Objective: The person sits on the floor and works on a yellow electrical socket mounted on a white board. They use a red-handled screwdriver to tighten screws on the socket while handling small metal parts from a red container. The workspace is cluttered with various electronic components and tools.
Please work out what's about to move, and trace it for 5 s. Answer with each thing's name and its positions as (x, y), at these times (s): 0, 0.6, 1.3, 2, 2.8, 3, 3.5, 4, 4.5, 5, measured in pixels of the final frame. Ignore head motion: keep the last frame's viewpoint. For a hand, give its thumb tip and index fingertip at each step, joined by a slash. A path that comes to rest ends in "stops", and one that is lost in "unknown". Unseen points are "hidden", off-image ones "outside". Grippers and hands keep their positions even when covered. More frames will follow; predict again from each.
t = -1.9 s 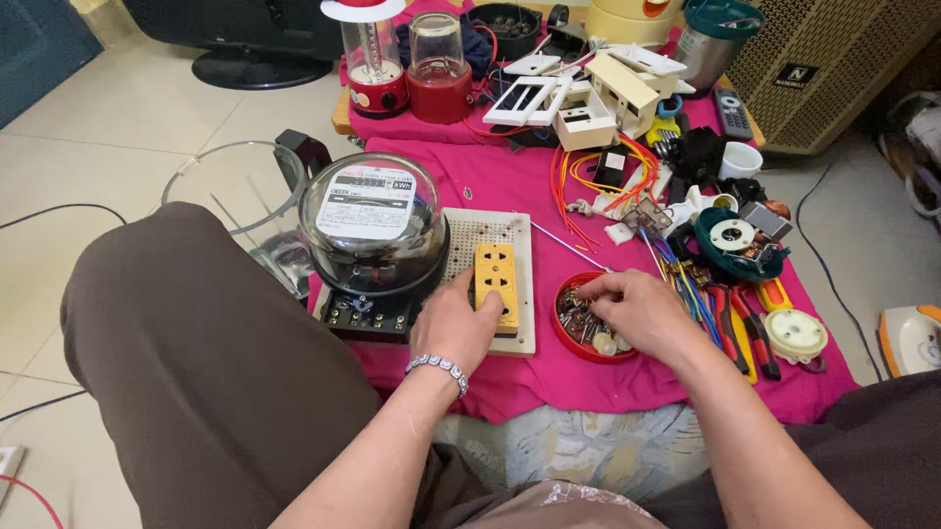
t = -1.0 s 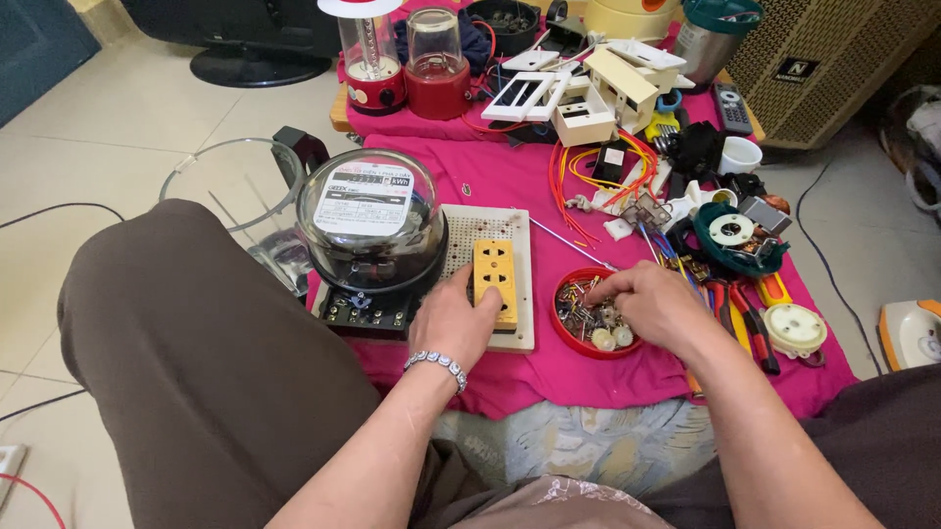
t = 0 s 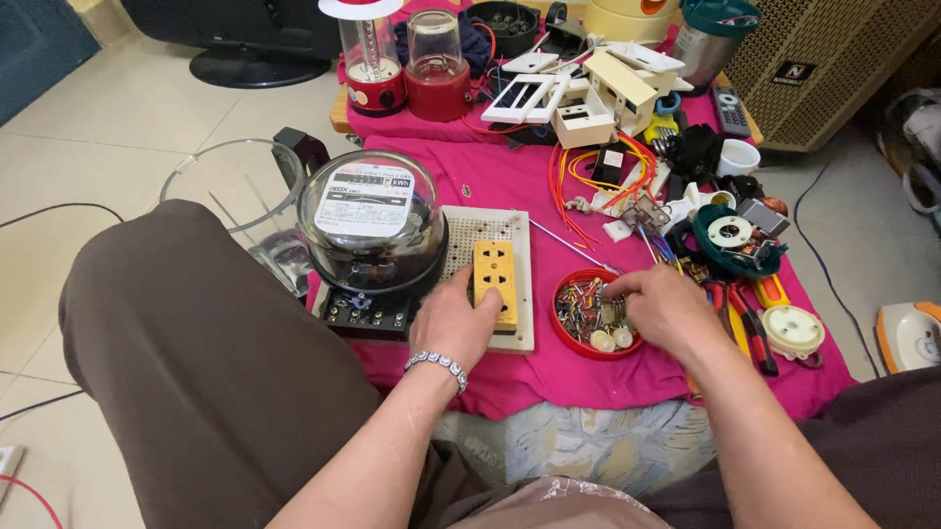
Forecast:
right hand: (638, 299)/(605, 298) (649, 293)/(610, 289) (661, 303)/(621, 297) (635, 309)/(623, 300) (652, 304)/(630, 303) (657, 306)/(628, 312) (663, 305)/(631, 306) (661, 300)/(626, 290) (649, 302)/(608, 287) (647, 304)/(609, 289)

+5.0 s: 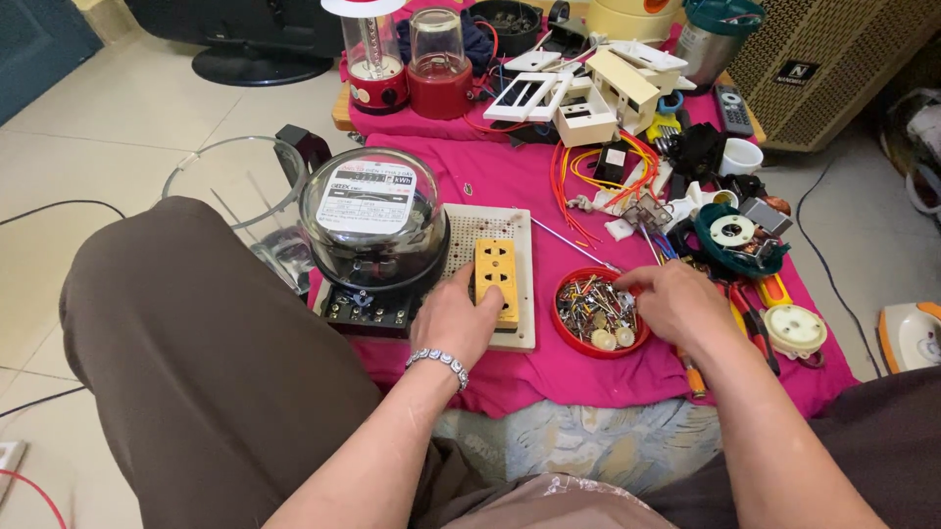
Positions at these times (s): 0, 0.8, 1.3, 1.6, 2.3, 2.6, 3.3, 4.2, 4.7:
right hand: (649, 302)/(611, 287) (632, 297)/(594, 281) (635, 299)/(596, 292) (620, 305)/(583, 295) (630, 297)/(597, 283) (631, 298)/(595, 285) (636, 296)/(599, 302) (637, 300)/(602, 304) (635, 299)/(603, 294)

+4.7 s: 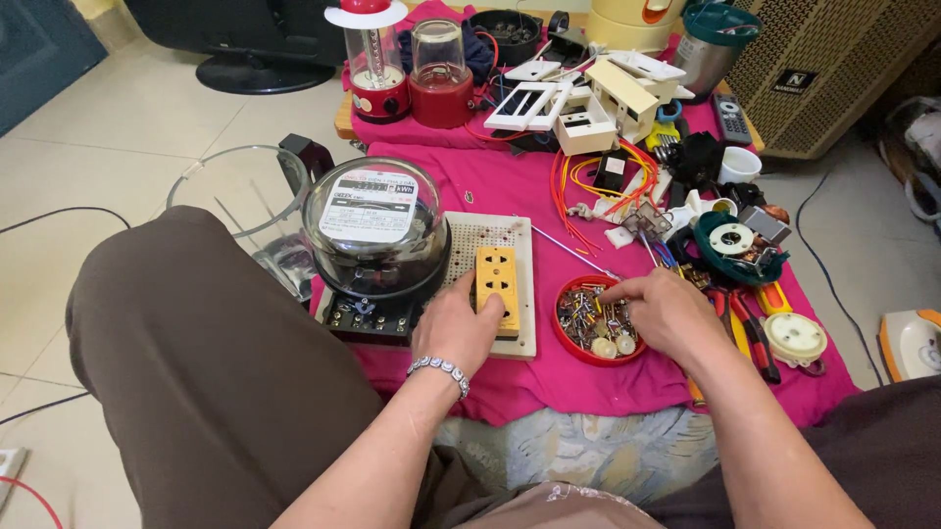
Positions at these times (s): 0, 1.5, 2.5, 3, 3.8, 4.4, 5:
right hand: (635, 307)/(603, 301) (615, 313)/(574, 312) (619, 314)/(580, 311) (624, 311)/(589, 312) (643, 318)/(605, 325) (631, 318)/(599, 322) (619, 328)/(592, 327)

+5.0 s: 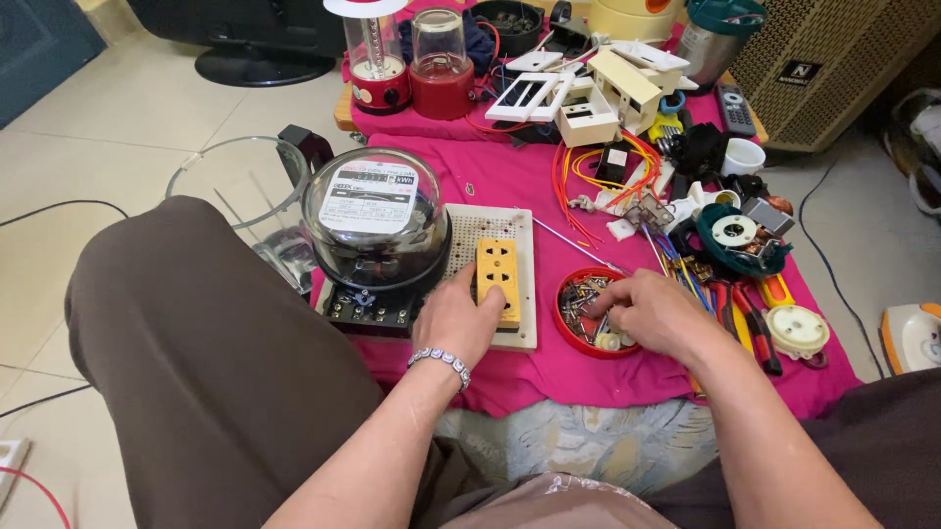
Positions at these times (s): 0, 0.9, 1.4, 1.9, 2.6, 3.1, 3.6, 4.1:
small white plastic gear: (609, 341) (609, 341) (609, 341) (604, 341) (588, 335) (595, 341) stops
small white plastic gear: (628, 338) (620, 329) (617, 323) (601, 326) (572, 316) stops
right hand: (620, 320)/(592, 318) (622, 347)/(615, 325) (614, 321)/(611, 308) (615, 339)/(612, 328) (615, 332)/(601, 326) (620, 342)/(611, 332) (623, 336)/(617, 331) (624, 305)/(615, 292)

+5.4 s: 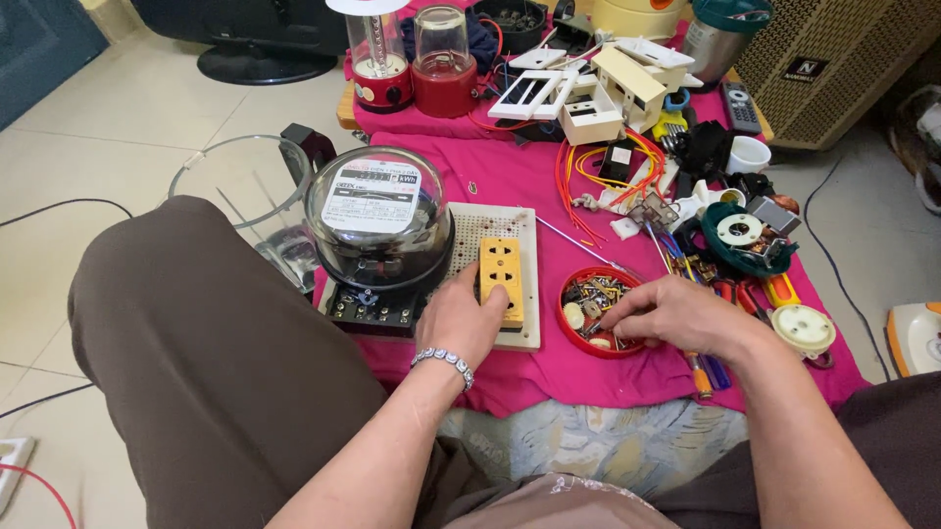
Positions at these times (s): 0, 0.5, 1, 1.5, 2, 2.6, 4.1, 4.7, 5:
small metal screw: hidden hidden hidden hidden (628, 320) (578, 287) (501, 262) hidden hidden
left hand: (502, 290)/(476, 267) (496, 293)/(475, 270) (495, 292)/(476, 270) (499, 289)/(472, 267) (501, 290)/(473, 267) (500, 292)/(474, 270) (498, 290)/(481, 249) (500, 297)/(500, 264) (500, 292)/(499, 257)
right hand: (621, 335)/(606, 325) (666, 322)/(647, 325) (664, 314)/(650, 327) (626, 335)/(633, 333) (635, 317)/(639, 323) (583, 283)/(584, 279) (576, 260)/(585, 262) (665, 310)/(647, 315) (660, 312)/(647, 325)

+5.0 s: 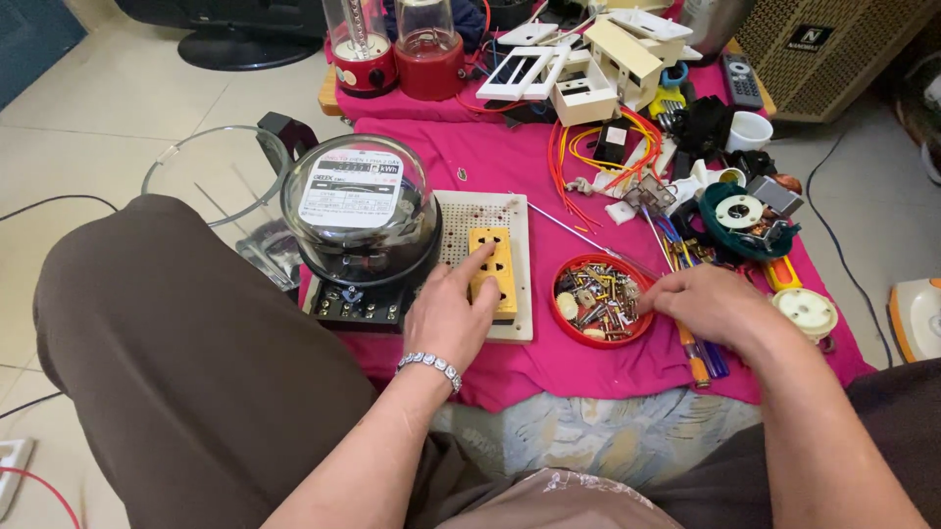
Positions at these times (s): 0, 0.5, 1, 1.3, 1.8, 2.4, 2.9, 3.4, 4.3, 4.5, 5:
small white plastic gear: (594, 334) (594, 334) (594, 334) (594, 334) (594, 334) (594, 334) (594, 334) (594, 334) (594, 334) (592, 330) (611, 311)
right hand: (655, 300)/(643, 313) (667, 305)/(641, 314) (669, 305)/(643, 320) (660, 308)/(636, 325) (673, 300)/(642, 302) (661, 304)/(627, 306) (662, 303)/(629, 307) (647, 310)/(625, 316) (606, 338)/(592, 324) (605, 331)/(601, 329) (622, 305)/(622, 309)

